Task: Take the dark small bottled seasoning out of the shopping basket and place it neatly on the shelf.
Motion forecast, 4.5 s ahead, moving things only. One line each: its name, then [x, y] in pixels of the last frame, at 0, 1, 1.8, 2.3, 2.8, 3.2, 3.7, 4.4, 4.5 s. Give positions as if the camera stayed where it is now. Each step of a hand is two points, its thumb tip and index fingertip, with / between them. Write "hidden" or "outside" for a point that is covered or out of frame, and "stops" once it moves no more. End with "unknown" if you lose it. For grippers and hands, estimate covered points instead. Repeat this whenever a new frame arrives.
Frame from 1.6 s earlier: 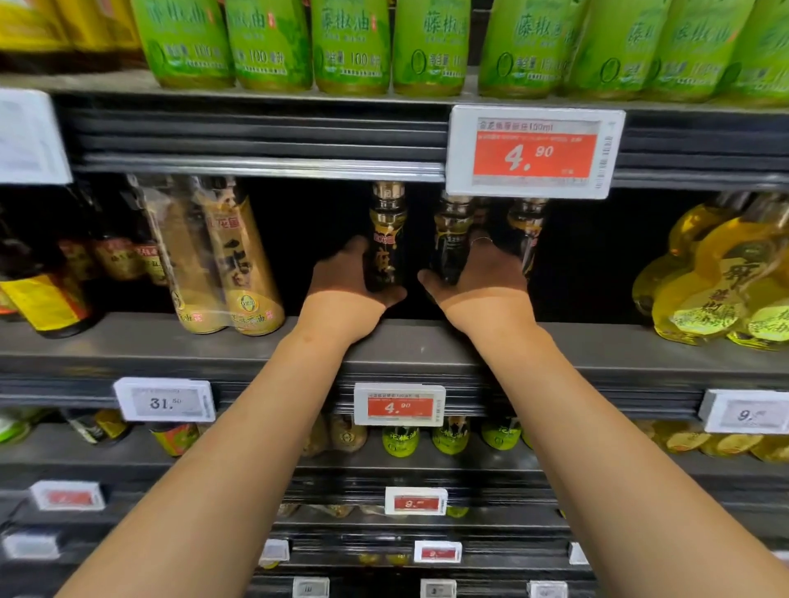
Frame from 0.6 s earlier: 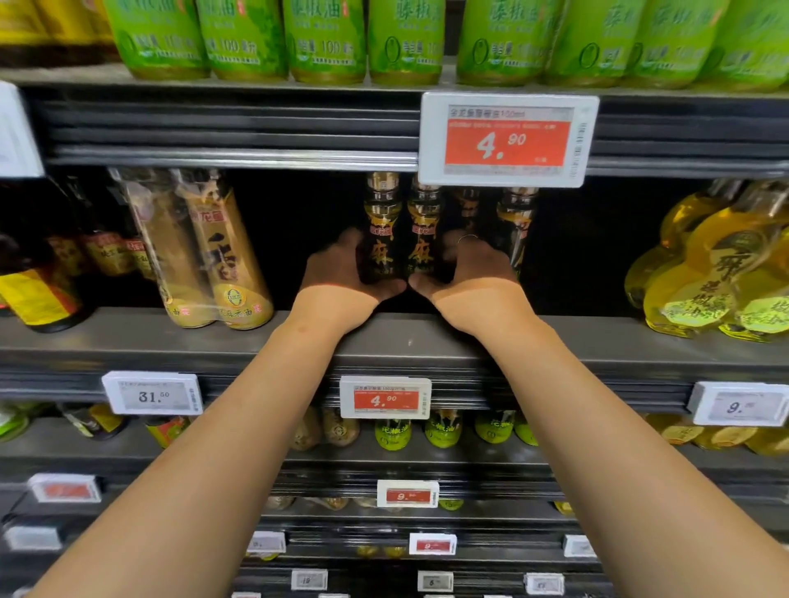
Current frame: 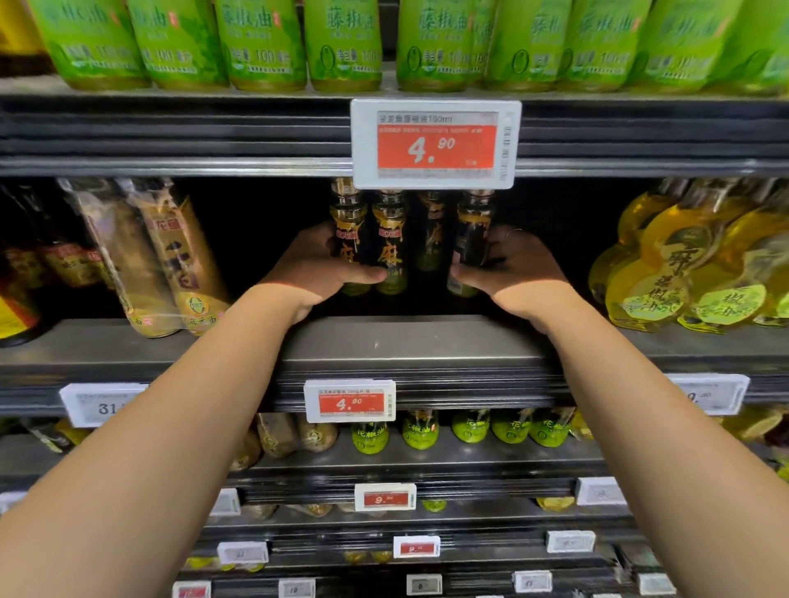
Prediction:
small dark seasoning bottle with gold cap: [470, 242] [442, 242] [431, 243] [430, 242] [437, 230] stops
left hand: [386, 281]/[371, 235] [388, 277]/[376, 235] [398, 275]/[383, 235] [398, 279]/[382, 231] [333, 294]/[327, 279] outside outside outside outside
right hand: [448, 274]/[466, 249] [431, 280]/[440, 242] [429, 278]/[428, 245] [426, 281]/[430, 250] [516, 332]/[515, 310] outside outside outside outside

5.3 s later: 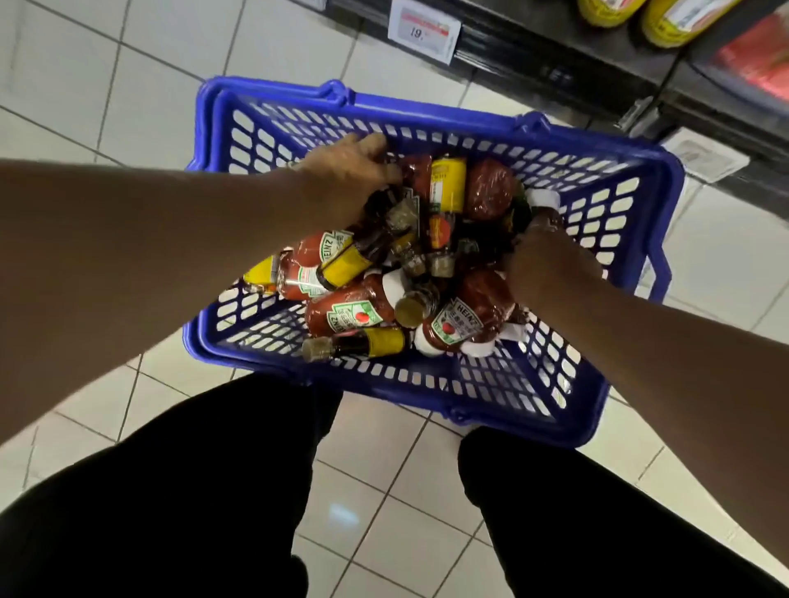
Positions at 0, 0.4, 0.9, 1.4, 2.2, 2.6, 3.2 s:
small dark seasoning bottle with gold cap: [388, 203] [375, 212] [315, 192] hidden hidden hidden hidden
small dark seasoning bottle with gold cap: [508, 234] [513, 248] [650, 352] hidden hidden hidden hidden
left hand: [362, 206]/[409, 170] [327, 208]/[364, 158] [298, 209]/[261, 169] unknown
right hand: [517, 254]/[544, 223] [521, 256]/[552, 256] [588, 347]/[626, 339] unknown

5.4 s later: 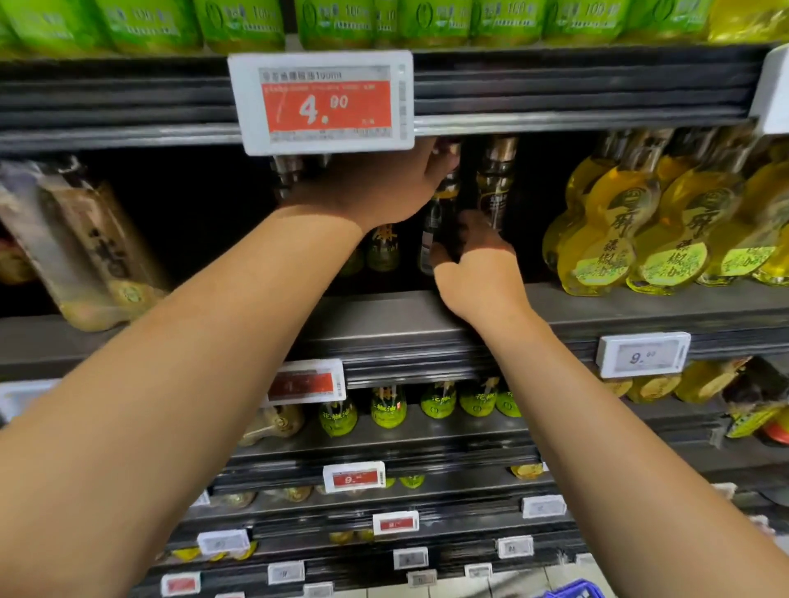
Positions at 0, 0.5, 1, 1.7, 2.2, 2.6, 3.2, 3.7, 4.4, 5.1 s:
small dark seasoning bottle with gold cap: [290, 183] [290, 183] [290, 183] [290, 183] [296, 213] stops
small dark seasoning bottle with gold cap: [440, 216] [436, 203] [439, 206] [428, 205] [419, 205] stops
small dark seasoning bottle with gold cap: [493, 191] [493, 191] [493, 191] [493, 191] [493, 191] [493, 191] [493, 199] [485, 201] [468, 206] [460, 203]
left hand: [451, 147]/[434, 120] [437, 218]/[423, 187] [426, 254]/[414, 212] [312, 230]/[251, 211] [343, 252]/[322, 208] [329, 236]/[280, 195] [479, 269]/[468, 216] [489, 242]/[468, 222] [367, 244]/[358, 245] [323, 260]/[289, 226]
right hand: [435, 242]/[454, 218] [439, 251]/[449, 223] [444, 258]/[450, 229] [418, 243]/[444, 218] [403, 246]/[435, 215] [428, 248]/[448, 219] [470, 238]/[495, 212] [488, 237]/[490, 227] [452, 252]/[473, 219] [443, 250]/[465, 220]

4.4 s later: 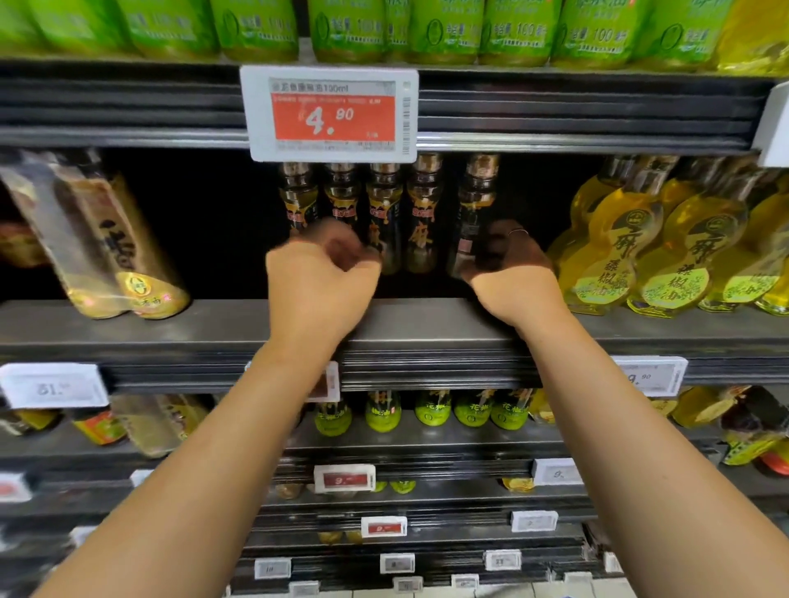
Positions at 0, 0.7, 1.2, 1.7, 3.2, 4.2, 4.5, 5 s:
left hand: [370, 250]/[361, 252] [328, 263]/[296, 227] [332, 263]/[304, 227] [326, 262]/[305, 225] [436, 530]/[455, 525] outside outside outside
right hand: [455, 263]/[478, 231] [446, 260]/[470, 232] [443, 258]/[474, 227] [437, 258]/[468, 229] [654, 514]/[639, 496] outside outside outside

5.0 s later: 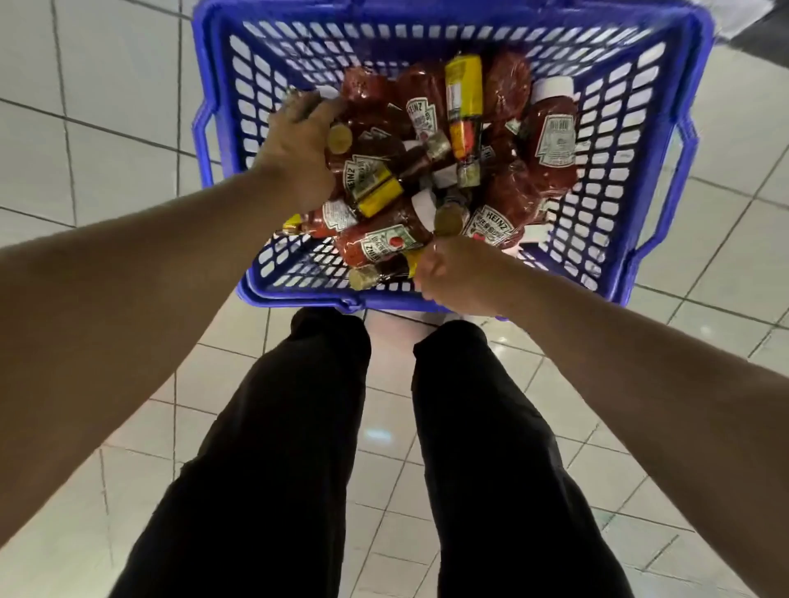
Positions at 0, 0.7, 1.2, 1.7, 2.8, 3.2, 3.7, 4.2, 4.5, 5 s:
small dark seasoning bottle with gold cap: [302, 117] [315, 125] [330, 208] [314, 270] [425, 287] [301, 266] [318, 265] [355, 252] [193, 206] hidden
small dark seasoning bottle with gold cap: [452, 212] [452, 212] [452, 212] [452, 212] [452, 212] [452, 212] [487, 198] [523, 186] hidden hidden
Heinz ketchup bottle with white cap: [499, 216] [499, 216] [499, 216] [492, 229] [544, 168] [533, 122] [533, 122] [533, 122] hidden hidden
left hand: [330, 182]/[339, 110] [288, 6]/[348, 72] [310, 121]/[352, 182] [368, 265]/[357, 263] [463, 286]/[440, 278] [327, 240]/[315, 232] [355, 260]/[350, 247] [391, 228]/[404, 235] [331, 71]/[472, 59] unknown
right hand: [425, 271]/[425, 281] [432, 140]/[509, 100] [473, 171]/[490, 148] [484, 203]/[514, 180] [500, 229]/[540, 204] [481, 168]/[493, 174] [517, 212]/[502, 186] [581, 175]/[572, 156] unknown

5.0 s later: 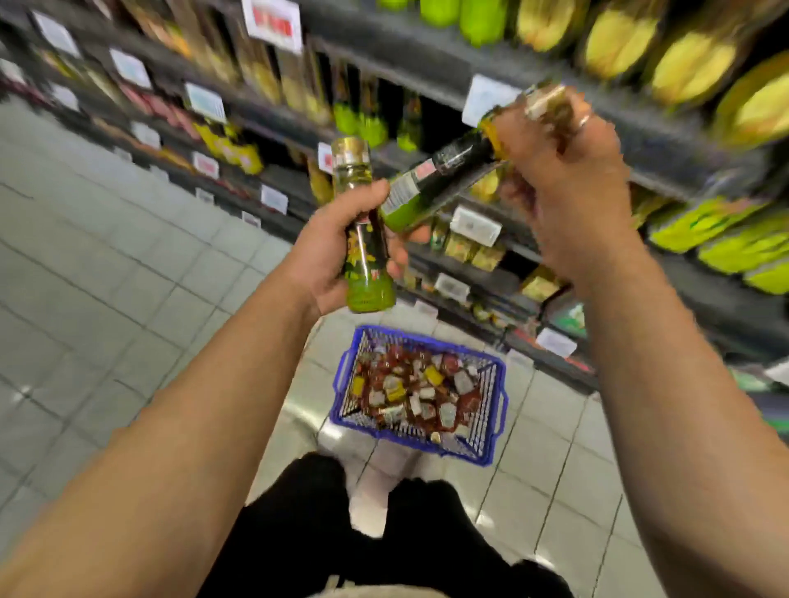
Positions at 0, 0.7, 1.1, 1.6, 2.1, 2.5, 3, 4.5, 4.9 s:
small dark seasoning bottle with gold cap: [362, 231] outside outside outside outside outside outside outside outside
small dark seasoning bottle with gold cap: [462, 163] outside outside outside outside outside outside outside outside
left hand: [389, 189]/[426, 197] outside outside outside outside outside outside outside outside

